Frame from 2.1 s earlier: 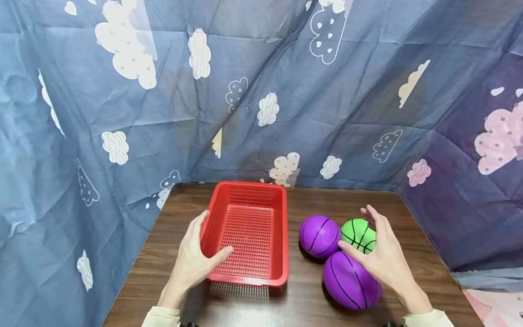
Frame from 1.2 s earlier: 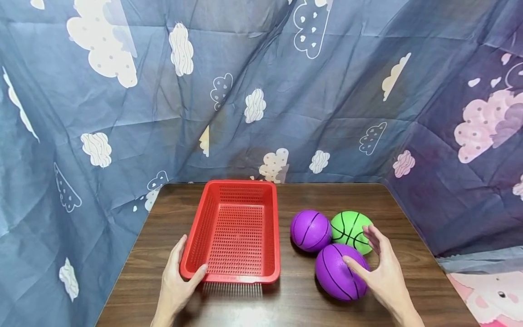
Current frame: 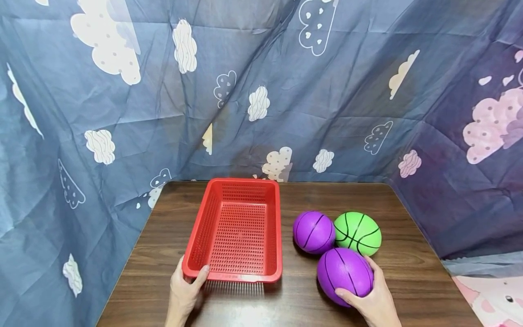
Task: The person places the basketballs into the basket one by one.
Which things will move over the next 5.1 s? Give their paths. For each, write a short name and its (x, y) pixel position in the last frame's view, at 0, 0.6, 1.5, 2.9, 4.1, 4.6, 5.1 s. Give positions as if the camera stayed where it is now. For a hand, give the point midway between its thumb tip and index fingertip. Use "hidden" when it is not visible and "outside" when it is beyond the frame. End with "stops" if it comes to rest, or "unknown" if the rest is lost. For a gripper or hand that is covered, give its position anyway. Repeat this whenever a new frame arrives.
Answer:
purple basketball: (345, 276) (348, 275) (352, 264) (304, 218) (250, 232) (246, 242) (244, 246)
right hand: (362, 272) (362, 274) (367, 263) (320, 216) (264, 230) (257, 241) (256, 245)

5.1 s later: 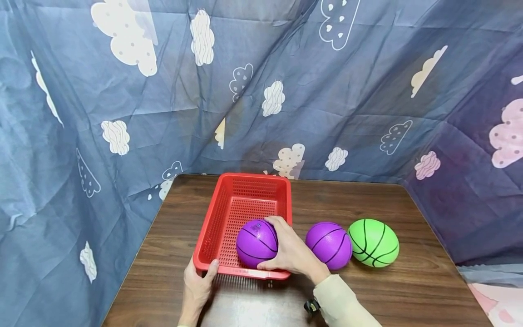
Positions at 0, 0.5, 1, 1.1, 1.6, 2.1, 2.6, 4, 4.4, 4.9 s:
purple basketball: (257, 243) (255, 243) (234, 241) stops
purple basketball: (329, 244) (329, 244) (329, 244) (329, 244) (329, 244) (329, 244) (329, 244) (332, 232) (326, 230) (326, 228)
right hand: (268, 242) (271, 237) (288, 227) (298, 223) (352, 216) (370, 218) (363, 223) (336, 232) (333, 232) (333, 229)

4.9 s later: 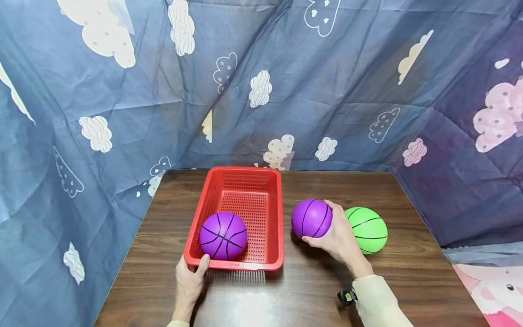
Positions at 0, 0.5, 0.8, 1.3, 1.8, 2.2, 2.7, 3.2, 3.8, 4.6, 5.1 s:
purple basketball: (312, 220) (315, 213) (316, 207) (304, 199) (277, 190) (260, 182) (241, 182) (232, 193) (227, 193) (250, 202) (250, 202)
right hand: (323, 219) (325, 213) (327, 207) (316, 199) (290, 188) (274, 181) (254, 180) (248, 188) (247, 194) (260, 188) (287, 182)

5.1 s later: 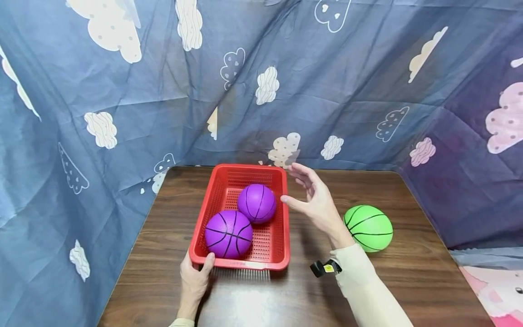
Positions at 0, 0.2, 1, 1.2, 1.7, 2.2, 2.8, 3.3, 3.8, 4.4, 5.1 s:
green basketball: (369, 229) (369, 229) (369, 229) (369, 229) (369, 229) (365, 223) (361, 223) (359, 222) (356, 206) (335, 183) (298, 165)
right hand: (295, 182) (306, 184) (344, 189) (351, 191) (385, 201) (385, 215) (373, 222) (371, 221) (369, 206) (349, 183) (314, 166)

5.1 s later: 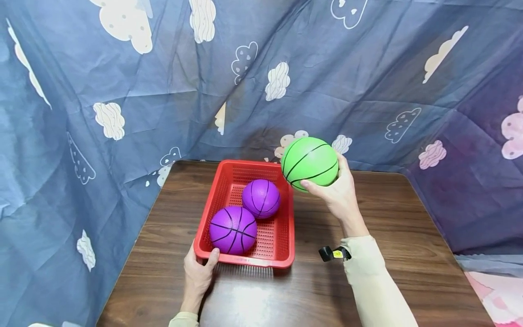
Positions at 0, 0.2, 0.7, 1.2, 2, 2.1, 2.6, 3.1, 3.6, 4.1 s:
green basketball: (310, 164) (294, 162) (266, 164) (240, 174) (229, 183) stops
right hand: (324, 165) (308, 162) (280, 163) (253, 170) (238, 178) (239, 178) (241, 176) (244, 177) (252, 175) (268, 177)

